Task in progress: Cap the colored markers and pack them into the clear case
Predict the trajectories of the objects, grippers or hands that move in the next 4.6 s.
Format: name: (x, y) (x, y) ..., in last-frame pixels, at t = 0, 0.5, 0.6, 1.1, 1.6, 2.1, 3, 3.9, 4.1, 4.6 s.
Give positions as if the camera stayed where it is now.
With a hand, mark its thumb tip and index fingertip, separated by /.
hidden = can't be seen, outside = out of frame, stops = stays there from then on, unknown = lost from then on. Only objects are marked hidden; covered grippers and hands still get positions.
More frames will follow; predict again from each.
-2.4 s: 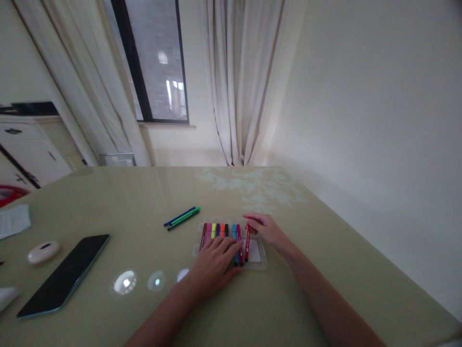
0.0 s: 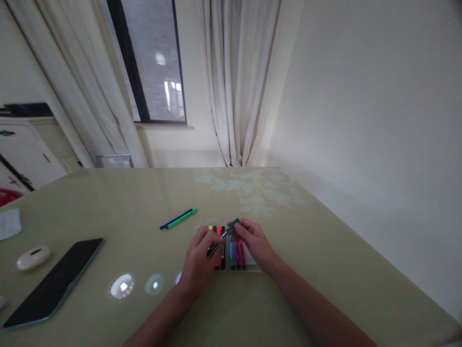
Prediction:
dark green marker: (223, 237) (254, 231) (248, 241) (243, 246) stops
bright green marker: (182, 219) (182, 219) (182, 219) (182, 219) (182, 219) (182, 219) (184, 220) (231, 231) (233, 236) (250, 235)
left hand: (220, 240)/(222, 243) (239, 271)/(244, 245) (237, 270)/(241, 246) (236, 269)/(246, 250) (236, 268)/(246, 250) (241, 267)/(245, 248) (180, 225)/(177, 221) (222, 241)/(222, 240) (227, 245)/(229, 244) (239, 266)/(243, 244)
right hand: (234, 225)/(228, 227) (252, 212)/(248, 213) (246, 221)/(242, 218) (242, 232)/(237, 226) (242, 234)/(240, 233) (238, 230)/(239, 233) (244, 222)/(243, 227) (239, 229)/(237, 231) (239, 224)/(239, 232) (249, 221)/(248, 217)

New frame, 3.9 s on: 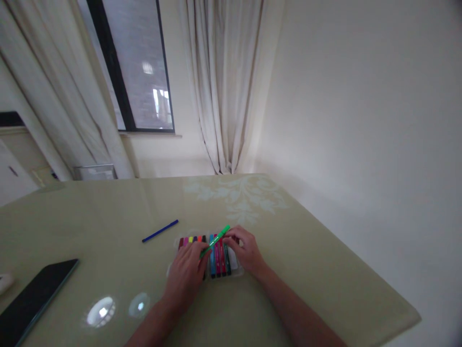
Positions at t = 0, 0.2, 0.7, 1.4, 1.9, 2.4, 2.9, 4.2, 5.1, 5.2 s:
bright green marker: (216, 240) (218, 244) (235, 242) (234, 250) stops
dark blue marker: (160, 230) (160, 230) (160, 230) (160, 230) (160, 230) (162, 229) (210, 233) (237, 252) stops
left hand: (208, 251)/(208, 250) (213, 254)/(215, 253) (226, 275)/(230, 252) (228, 277)/(236, 255) (233, 280)/(238, 258) (156, 235)/(152, 227) (202, 243)/(203, 240) (228, 275)/(241, 260) (233, 278)/(239, 260) (232, 279)/(236, 252)
right hand: (224, 237)/(223, 239) (224, 232)/(225, 240) (235, 228)/(235, 224) (234, 241)/(231, 229) (233, 242)/(230, 237) (233, 237)/(232, 235) (230, 232)/(226, 232) (236, 238)/(232, 230) (234, 230)/(233, 225) (234, 229)/(233, 229)

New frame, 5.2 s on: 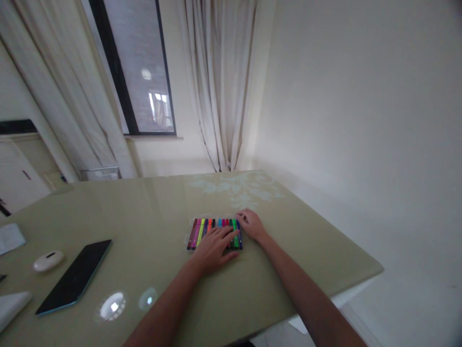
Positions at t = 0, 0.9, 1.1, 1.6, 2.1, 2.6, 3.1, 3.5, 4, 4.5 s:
red marker: (228, 224) (216, 232) hidden hidden hidden hidden hidden hidden hidden hidden
dark green marker: (232, 226) (219, 233) hidden hidden hidden hidden hidden hidden hidden hidden
bright green marker: (235, 233) (222, 232) hidden hidden hidden hidden hidden hidden hidden hidden
dark blue marker: (240, 234) (226, 232) (213, 225) hidden hidden hidden hidden hidden hidden hidden
clear plastic marker case: (216, 234) (210, 227) (208, 222) (211, 221) (213, 220) (212, 219) (208, 221) stops
left hand: (238, 253)/(240, 232) (190, 216)/(187, 207) (189, 210)/(192, 205) (206, 219)/(206, 213) (206, 221)/(210, 213) (208, 221)/(210, 214) (197, 210)/(197, 213) (199, 206)/(198, 206) (201, 204)/(199, 211) (202, 205)/(201, 211)
right hand: (237, 216)/(236, 217) (234, 226)/(230, 214) (226, 217)/(226, 206) (224, 217)/(225, 202) (226, 215)/(221, 206) (226, 215)/(222, 205) (219, 218)/(215, 209) stops

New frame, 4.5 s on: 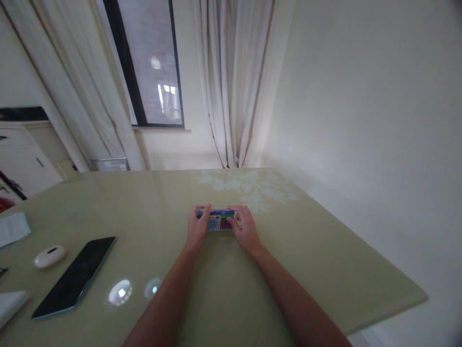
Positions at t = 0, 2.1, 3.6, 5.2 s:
clear plastic marker case: (217, 220) (231, 218) stops
left hand: (212, 204)/(209, 210) (230, 222)/(227, 219) (228, 224)/(227, 218) (229, 221)/(224, 213)
right hand: (230, 217)/(227, 209) (236, 213)/(242, 206) (229, 216)/(245, 203) (236, 211)/(244, 199)

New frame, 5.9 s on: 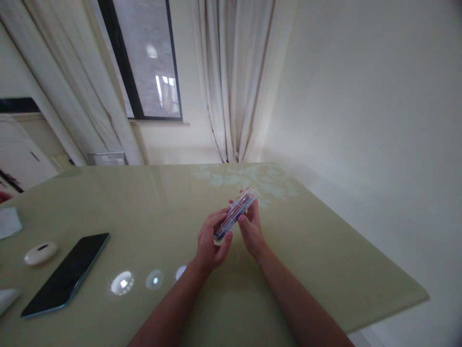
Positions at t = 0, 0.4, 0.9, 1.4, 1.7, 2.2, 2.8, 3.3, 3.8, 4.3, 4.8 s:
clear plastic marker case: (235, 217) (235, 217) (242, 215) (241, 212) (239, 212) (238, 213) (241, 211) (252, 218) (279, 215) (299, 213) (301, 213)
left hand: (229, 232)/(226, 216) (232, 234)/(227, 216) (242, 242)/(238, 213) (241, 239)/(236, 213) (240, 240)/(234, 213) (239, 239)/(232, 213) (238, 228)/(231, 207) (245, 243)/(251, 221) (241, 241)/(245, 228) (241, 241)/(244, 232) unknown
right hand: (239, 215)/(246, 192) (240, 216)/(246, 191) (248, 207)/(247, 191) (241, 217)/(240, 192) (239, 223)/(239, 192) (237, 223)/(240, 190) (234, 211)/(247, 192) (251, 204)/(242, 209) unknown

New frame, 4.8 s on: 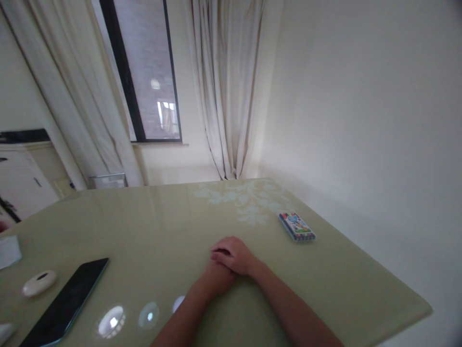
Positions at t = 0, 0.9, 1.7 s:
clear plastic marker case: (297, 227) (297, 227) (243, 230)
right hand: (211, 255)/(208, 252) (252, 216)/(255, 212) (243, 229)/(248, 223)

